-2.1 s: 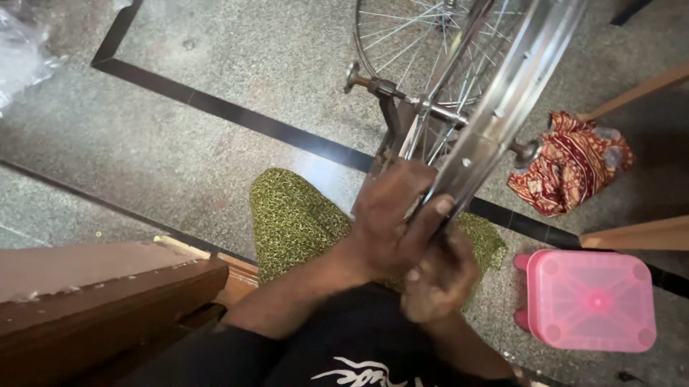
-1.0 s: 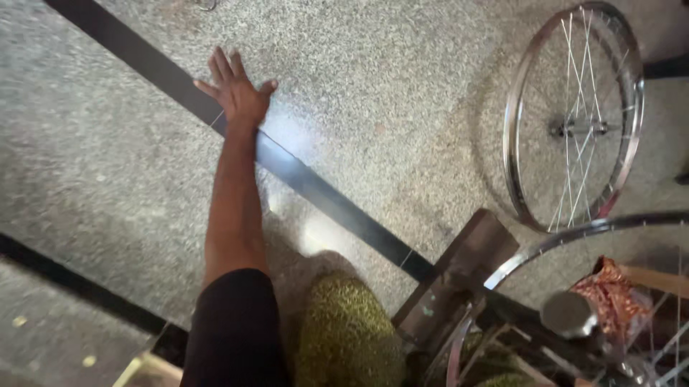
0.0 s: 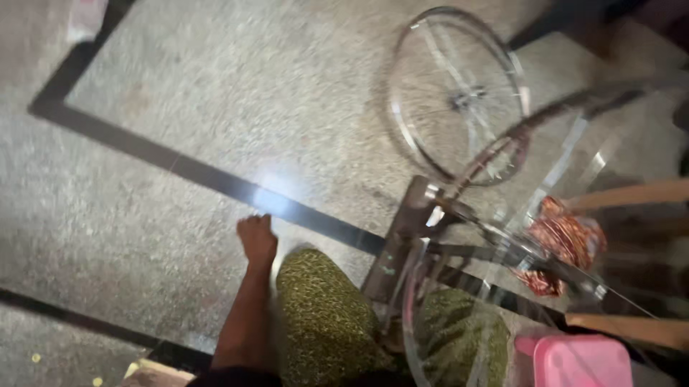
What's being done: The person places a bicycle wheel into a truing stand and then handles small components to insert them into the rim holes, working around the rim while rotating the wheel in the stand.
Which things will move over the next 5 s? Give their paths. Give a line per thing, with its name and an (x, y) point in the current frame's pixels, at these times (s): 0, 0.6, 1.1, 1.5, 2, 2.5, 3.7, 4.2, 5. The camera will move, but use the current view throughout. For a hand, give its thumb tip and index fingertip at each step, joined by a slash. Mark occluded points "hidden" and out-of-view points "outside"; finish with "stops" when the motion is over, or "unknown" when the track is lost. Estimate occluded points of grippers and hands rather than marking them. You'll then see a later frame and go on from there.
chrome spoked bicycle wheel: (538, 253) (538, 253) (573, 242) (466, 200) (397, 185) (398, 188) (398, 190) (397, 194) (396, 200)
small metal ring spoke wrench: hidden hidden outside (550, 377) (538, 366) (534, 358) outside outside outside
left hand: (265, 228)/(268, 217) outside outside (498, 328)/(496, 337) (432, 263)/(430, 271) (446, 263)/(441, 270) (457, 262)/(449, 267) (465, 262)/(456, 265) (472, 262)/(462, 263)

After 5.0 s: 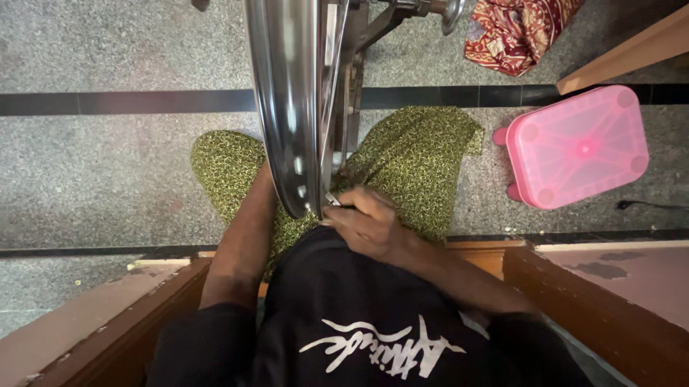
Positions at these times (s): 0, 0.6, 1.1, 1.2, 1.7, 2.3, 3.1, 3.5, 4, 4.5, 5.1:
chrome spoked bicycle wheel: (293, 86) (298, 80) (305, 82) (298, 82) (309, 68) (313, 44) (315, 9) outside outside outside outside
small metal ring spoke wrench: (333, 200) (347, 131) (333, 156) (330, 157) (335, 150) (335, 150) hidden hidden hidden outside hidden
left hand: (310, 99)/(325, 106) (310, 133)/(334, 138) (305, 143)/(325, 145) (311, 148)/(323, 144) (305, 141)/(320, 143) (302, 143)/(318, 143) (324, 153)/(320, 156) (280, 184)/(289, 147) (209, 96)/(223, 40) (292, 143)/(285, 110) (251, 52)/outside
right hand: (316, 222)/(321, 209) (349, 133)/(347, 117) (323, 144)/(317, 136) (325, 146)/(317, 138) (333, 147)/(326, 135) (330, 147)/(322, 145) (337, 157)/(332, 153) (287, 150)/(271, 125) (317, 91)/(269, 37) outside outside

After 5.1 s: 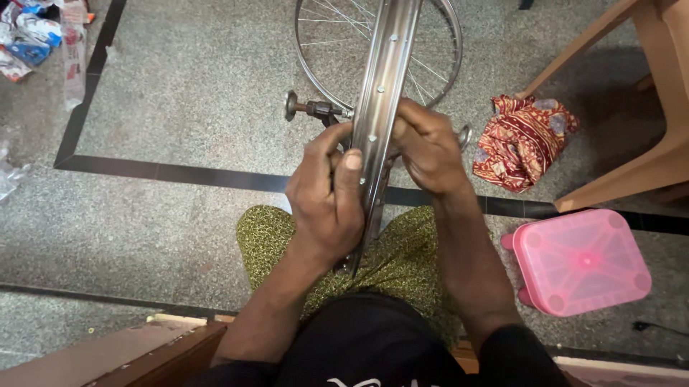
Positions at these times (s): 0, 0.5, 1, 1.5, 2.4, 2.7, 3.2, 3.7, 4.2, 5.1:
chrome spoked bicycle wheel: (378, 116) (375, 115) (378, 118) (380, 116) (378, 118) (381, 119) (382, 119) (379, 132) (383, 154) (366, 168)
small metal ring spoke wrench: hidden hidden hidden (415, 91) hidden hidden hidden hidden (428, 206) hidden
left hand: (347, 155)/(348, 127) (346, 160)/(341, 133) (348, 166)/(346, 144) (354, 178)/(357, 159) (366, 167)/(358, 127) (364, 174)/(362, 135) (363, 182)/(358, 143) (378, 158)/(367, 103) (392, 145)/(383, 119) (344, 243)/(346, 246)
right hand: (394, 127)/(371, 121) (345, 143)/(383, 146) (356, 118)/(372, 107) (407, 111)/(417, 102) (361, 168)/(388, 175) (369, 193)/(379, 183) (376, 198)/(361, 181) (361, 183)/(373, 173) (435, 195)/(430, 192) (380, 222)/(383, 220)

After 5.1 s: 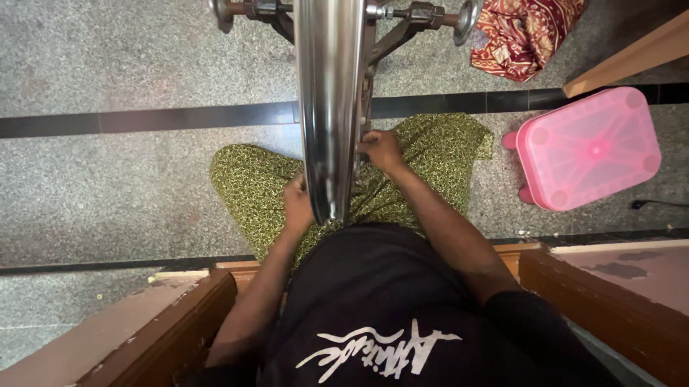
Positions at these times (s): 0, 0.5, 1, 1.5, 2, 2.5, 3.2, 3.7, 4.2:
chrome spoked bicycle wheel: (329, 86) (329, 84) (328, 87) (333, 90) (335, 93) (318, 91) (304, 77) (282, 50) (280, 43)
small metal ring spoke wrench: hidden hidden hidden hidden hidden (368, 147) (336, 164) hidden hidden
left hand: (318, 180)/(321, 184) (333, 197)/(326, 175) (336, 199)/(327, 178) (334, 198)/(336, 190) (334, 221)/(320, 218) (322, 213)/(315, 206) (318, 207)/(317, 201) (242, 154)/(246, 91) (222, 144)/(245, 73)
right hand: (357, 147)/(360, 144) (358, 146)/(360, 144) (357, 144)/(360, 143) (359, 145)/(360, 143) (359, 144)/(359, 142) (366, 141)/(365, 135) (334, 170)/(339, 160) (314, 109)/(299, 113) (269, 116)/(312, 110)

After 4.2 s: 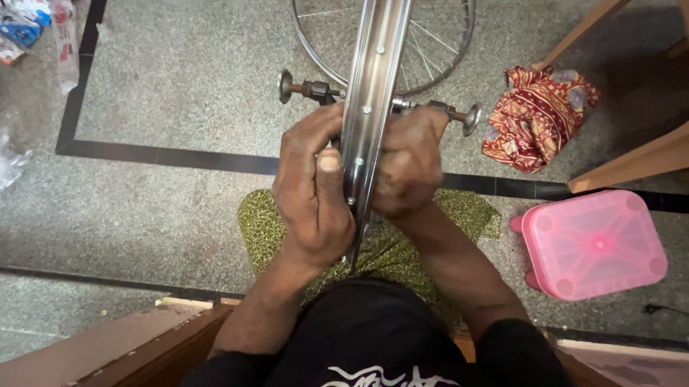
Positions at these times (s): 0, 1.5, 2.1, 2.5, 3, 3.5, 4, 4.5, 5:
chrome spoked bicycle wheel: (368, 108) (391, 94) (395, 98) (393, 99) (388, 98) (383, 103) (373, 102) (378, 103) (380, 101)
left hand: (328, 157)/(345, 121) (367, 186)/(362, 159) (370, 193)/(364, 168) (368, 207)/(364, 184) (358, 219)/(351, 197) (360, 193)/(359, 183) (360, 159)/(353, 118) (364, 164)/(358, 121) (365, 167)/(359, 126)
right hand: (347, 152)/(375, 154) (411, 118)/(415, 113) (385, 108)/(394, 89) (368, 115)/(391, 120) (352, 103)/(348, 93) (408, 105)/(414, 101) (377, 163)/(363, 144) (370, 167)/(366, 146) (345, 156)/(350, 138)

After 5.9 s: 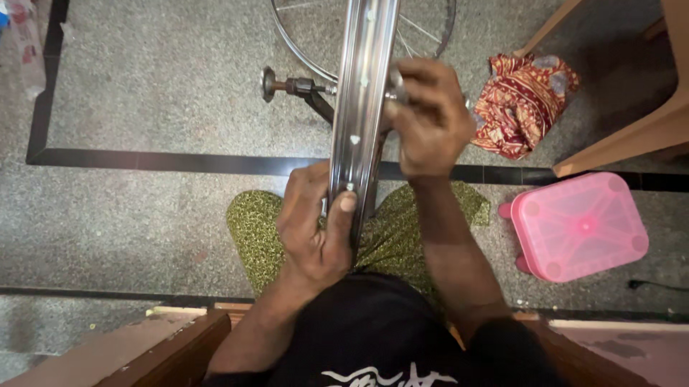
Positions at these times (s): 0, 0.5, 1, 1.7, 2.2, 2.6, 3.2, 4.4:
chrome spoked bicycle wheel: (360, 108) (357, 117) (360, 117) (360, 122) (366, 113) (376, 134) (369, 159) (357, 160)
small metal ring spoke wrench: (396, 88) hidden hidden hidden hidden (417, 182) (414, 226) hidden
left hand: (348, 199)/(347, 176) (344, 195)/(330, 152) (345, 198)/(331, 154) (343, 221)/(330, 180) (340, 231)/(330, 178) (382, 67)/(360, 43) (337, 220)/(346, 226) (349, 252)/(352, 247)
right hand: (382, 116)/(387, 111) (361, 178)/(350, 152) (359, 185)/(363, 175) (354, 224)/(338, 191) (364, 227)/(356, 205) (430, 188)/(430, 180) (415, 226)/(412, 217) (381, 210)/(386, 210)

